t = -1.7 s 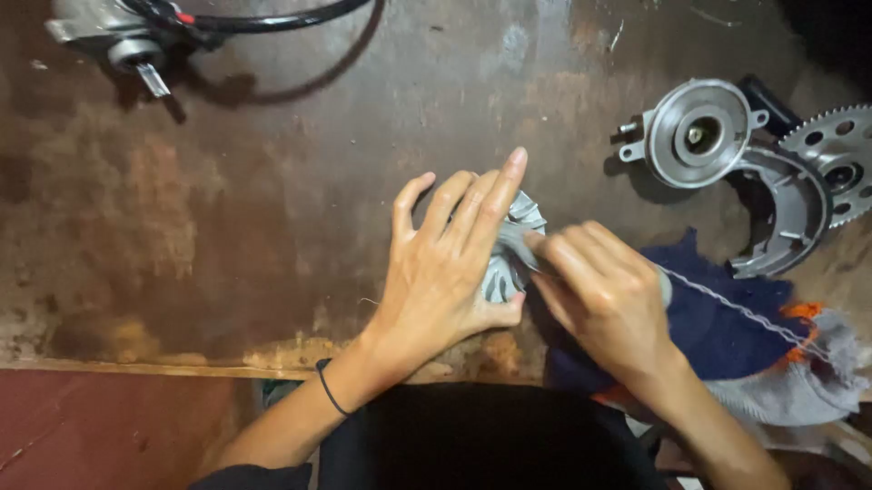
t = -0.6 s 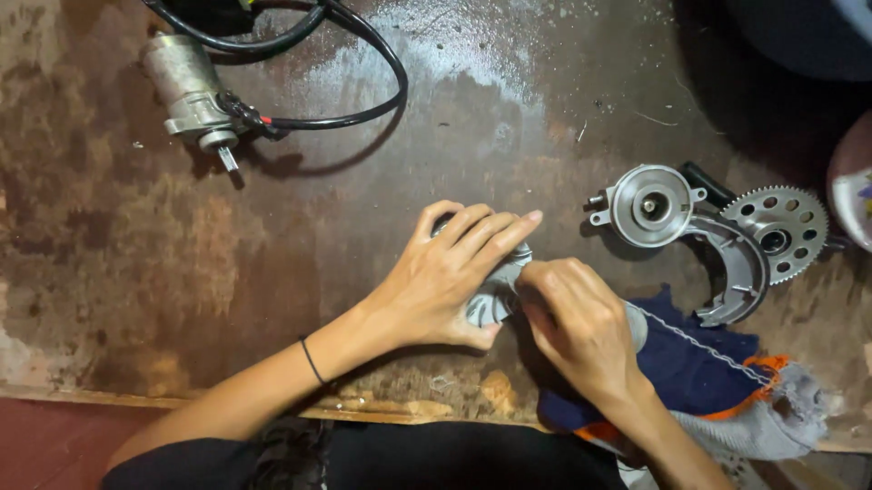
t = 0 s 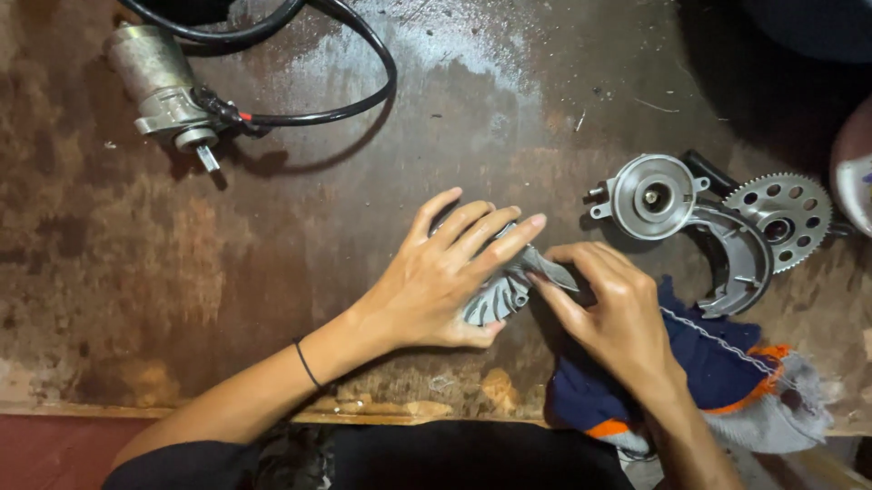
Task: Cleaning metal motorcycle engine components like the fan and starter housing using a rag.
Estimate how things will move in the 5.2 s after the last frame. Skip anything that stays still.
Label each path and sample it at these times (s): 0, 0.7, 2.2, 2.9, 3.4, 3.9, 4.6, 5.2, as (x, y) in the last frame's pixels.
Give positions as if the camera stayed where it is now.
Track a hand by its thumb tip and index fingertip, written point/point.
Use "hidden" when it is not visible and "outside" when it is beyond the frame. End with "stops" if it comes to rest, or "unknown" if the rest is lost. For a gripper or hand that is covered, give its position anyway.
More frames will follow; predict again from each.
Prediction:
round finned metal fan: (484, 274) (477, 269) (469, 262) (471, 260) (477, 226) (468, 208) (464, 200) (459, 196)
small grey rag: (556, 272) (540, 285) (499, 264) (521, 295) (548, 289) (538, 235) (566, 255) (521, 259)
left hand: (496, 323)/(533, 215) (499, 346)/(525, 221) (470, 326)/(490, 201) (468, 319)/(501, 207) (472, 290)/(491, 183) (427, 285)/(484, 141) (450, 265)/(489, 142) (450, 265)/(482, 143)
right hand: (542, 283)/(552, 255) (548, 308)/(542, 267) (517, 291)/(497, 252) (549, 328)/(510, 263) (567, 324)/(546, 265) (545, 259)/(542, 213) (580, 280)/(559, 247) (547, 280)/(523, 239)

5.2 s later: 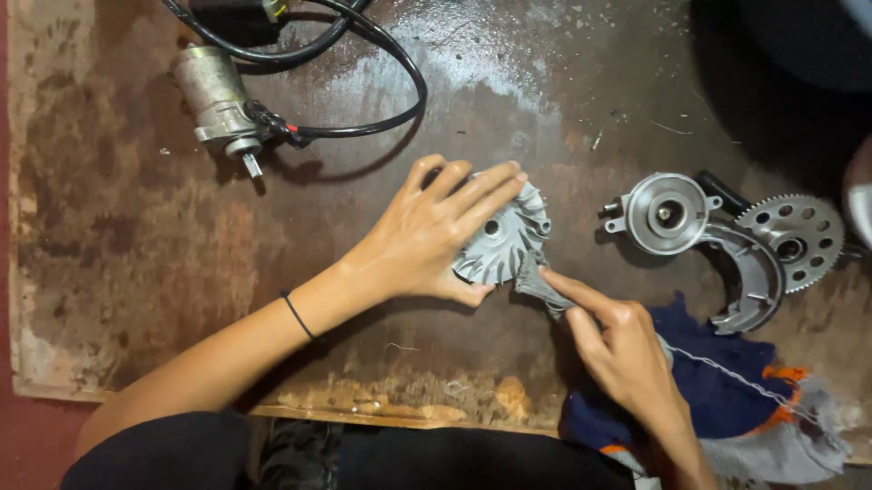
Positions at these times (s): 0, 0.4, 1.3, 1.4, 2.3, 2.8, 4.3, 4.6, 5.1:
round finned metal fan: (492, 227) (501, 234) (510, 235) (511, 237) (518, 229) (517, 228) (518, 236) (518, 237) (522, 244)
small grey rag: (548, 290) (532, 274) (543, 260) (535, 259) (543, 263) (561, 270) (571, 259) (558, 262) (558, 262)
left hand: (480, 293)/(517, 178) (488, 306)/(552, 183) (495, 293)/(553, 169) (502, 294)/(547, 170) (523, 287)/(534, 157) (526, 288)/(535, 158) (525, 237)/(535, 216) (518, 244)/(528, 220) (518, 243)/(557, 198)
right hand: (574, 312)/(550, 271) (543, 301)/(529, 239) (535, 293)/(527, 236) (526, 296)/(530, 240) (549, 296)/(537, 240) (570, 289)/(552, 242) (577, 277)/(580, 248) (571, 294)/(568, 260) (581, 293)/(570, 255)

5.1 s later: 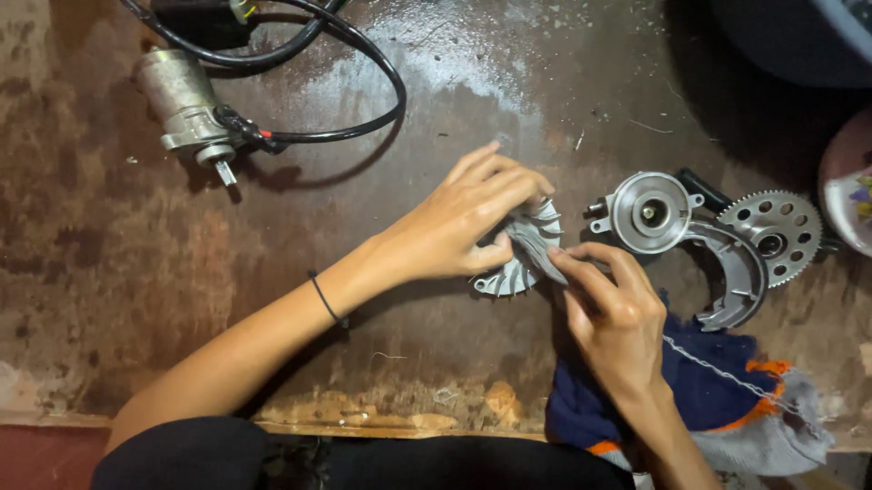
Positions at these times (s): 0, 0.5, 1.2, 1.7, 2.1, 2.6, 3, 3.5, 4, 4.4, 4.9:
round finned metal fan: (508, 241) (502, 241) (470, 220) (464, 222) (465, 224) (463, 218) (465, 225) (468, 231) stops
small grey rag: (545, 259) (538, 263) (586, 251) (569, 237) (500, 249) (497, 252) (501, 262) (506, 273) (499, 257) (499, 253) (499, 267)
left hand: (504, 240)/(542, 194) (500, 302)/(549, 196) (497, 286)/(503, 152) (456, 292)/(490, 144) (468, 283)/(489, 162) (487, 277)/(454, 155) (503, 294)/(452, 164) (465, 258)/(461, 242) (473, 256)/(468, 230) (476, 298)/(501, 195) (460, 295)/(505, 193)
right hand: (569, 289)/(556, 251) (563, 298)/(548, 259) (579, 265)/(589, 244) (571, 245)/(572, 220) (517, 282)/(511, 242) (502, 272)/(504, 238) (518, 295)/(506, 255) (511, 291)/(514, 258) (513, 278)/(508, 246) (508, 276)/(503, 247) (523, 294)/(510, 257)

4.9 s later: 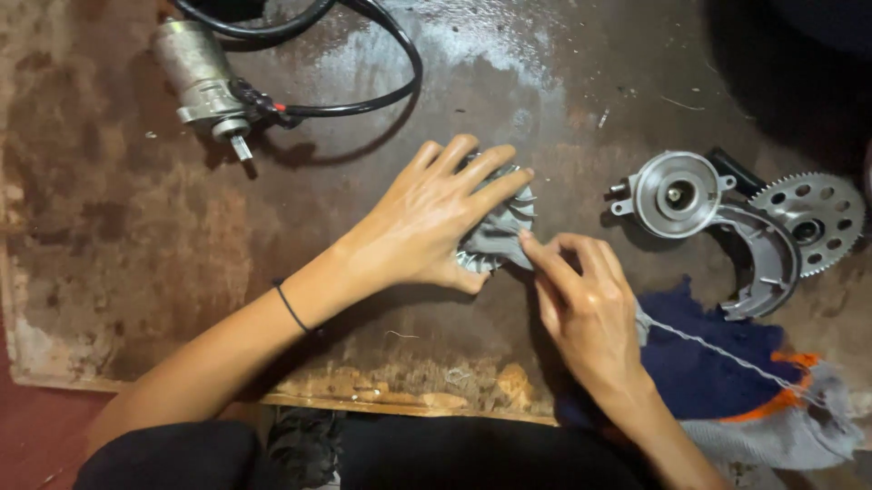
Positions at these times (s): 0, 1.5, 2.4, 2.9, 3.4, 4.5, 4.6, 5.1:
round finned metal fan: (481, 214) (464, 204) (458, 213) (454, 219) (458, 216) (455, 231) stops
small grey rag: (515, 249) (506, 249) (499, 243) (535, 253) (519, 250) (499, 248) stops
left hand: (475, 277)/(522, 171) (487, 272)/(487, 150) (477, 302)/(477, 147) (502, 258)/(513, 213) (463, 225)/(488, 199) (456, 226)/(471, 208) (457, 228)/(470, 208) (464, 236)/(463, 216)
right hand: (540, 277)/(527, 238) (524, 276)/(509, 240) (503, 264)/(506, 231) (524, 262)/(530, 241) (513, 258)/(527, 245) (517, 277)/(502, 228) (519, 272)/(504, 230) (517, 267)/(505, 230)

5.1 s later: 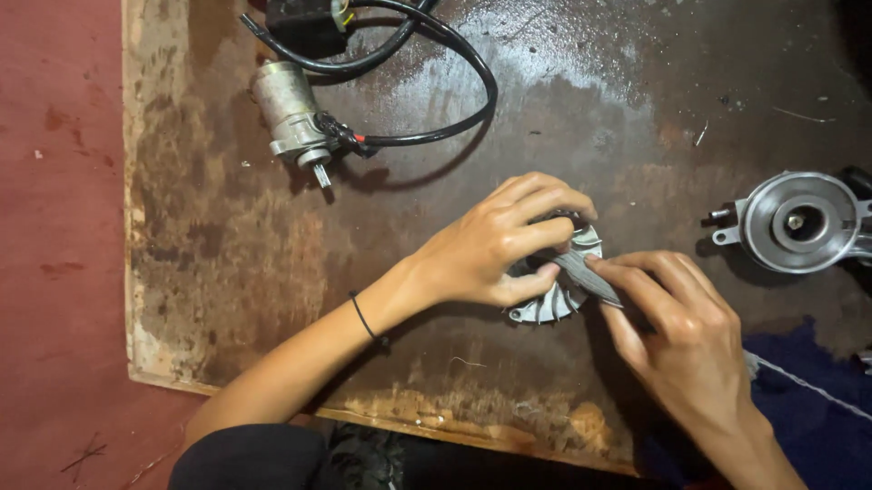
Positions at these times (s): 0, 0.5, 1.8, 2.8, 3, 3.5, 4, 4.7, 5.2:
round finned metal fan: (548, 267) (548, 272) (530, 275) (536, 280) stops
small grey rag: (594, 282) (582, 279) (648, 262) (587, 288) (580, 297) (584, 293) (595, 290) (582, 289) (578, 291)
left hand: (550, 268)/(551, 248) (573, 343)/(610, 206) (578, 360)/(522, 204) (552, 292)/(560, 263) (547, 294)/(548, 265) (550, 300)/(563, 262) (555, 290)/(572, 261) (563, 314)/(575, 250) (560, 341)/(583, 224)
right hand: (608, 304)/(598, 265) (601, 300)/(587, 264) (659, 285)/(659, 257) (616, 310)/(597, 277) (609, 317)/(590, 278) (603, 316)/(591, 280) (598, 309)/(606, 279) (594, 305)/(595, 279) (581, 304)/(577, 276)

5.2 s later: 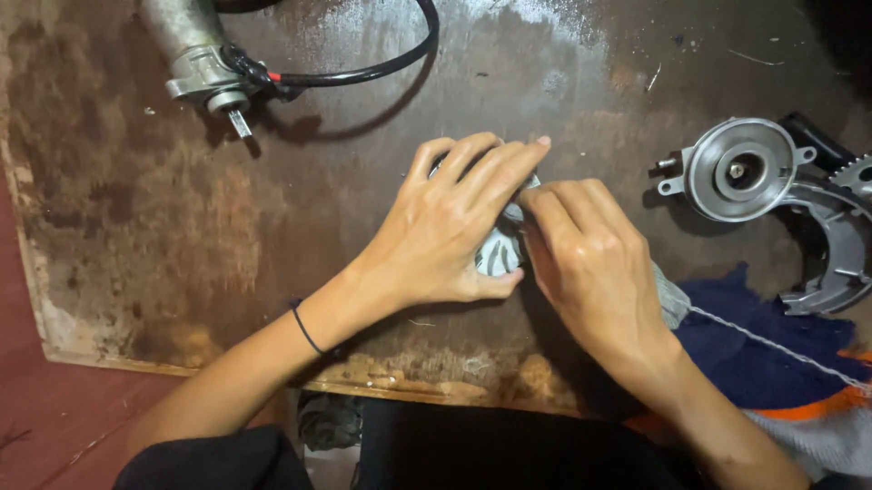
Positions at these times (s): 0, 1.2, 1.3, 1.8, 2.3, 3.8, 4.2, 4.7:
round finned metal fan: (485, 212) (479, 221) (480, 215) (475, 211) (478, 209) (462, 229) (463, 228) (470, 227)
small grey rag: (531, 220) (542, 220) (539, 222) (522, 215) (520, 248) (599, 233) (630, 251) (554, 282)
left hand: (514, 275)/(535, 143) (515, 310)/(539, 153) (527, 288)/(548, 152) (467, 303)/(456, 110) (440, 279)/(449, 146) (447, 210)/(429, 170) (481, 248)/(439, 174) (505, 293)/(499, 170)
right hand: (535, 234)/(530, 204) (563, 235)/(560, 204) (553, 237)/(549, 208) (544, 245)/(538, 210) (557, 273)/(535, 238) (592, 245)/(605, 218) (622, 266)/(650, 247) (566, 306)/(525, 270)

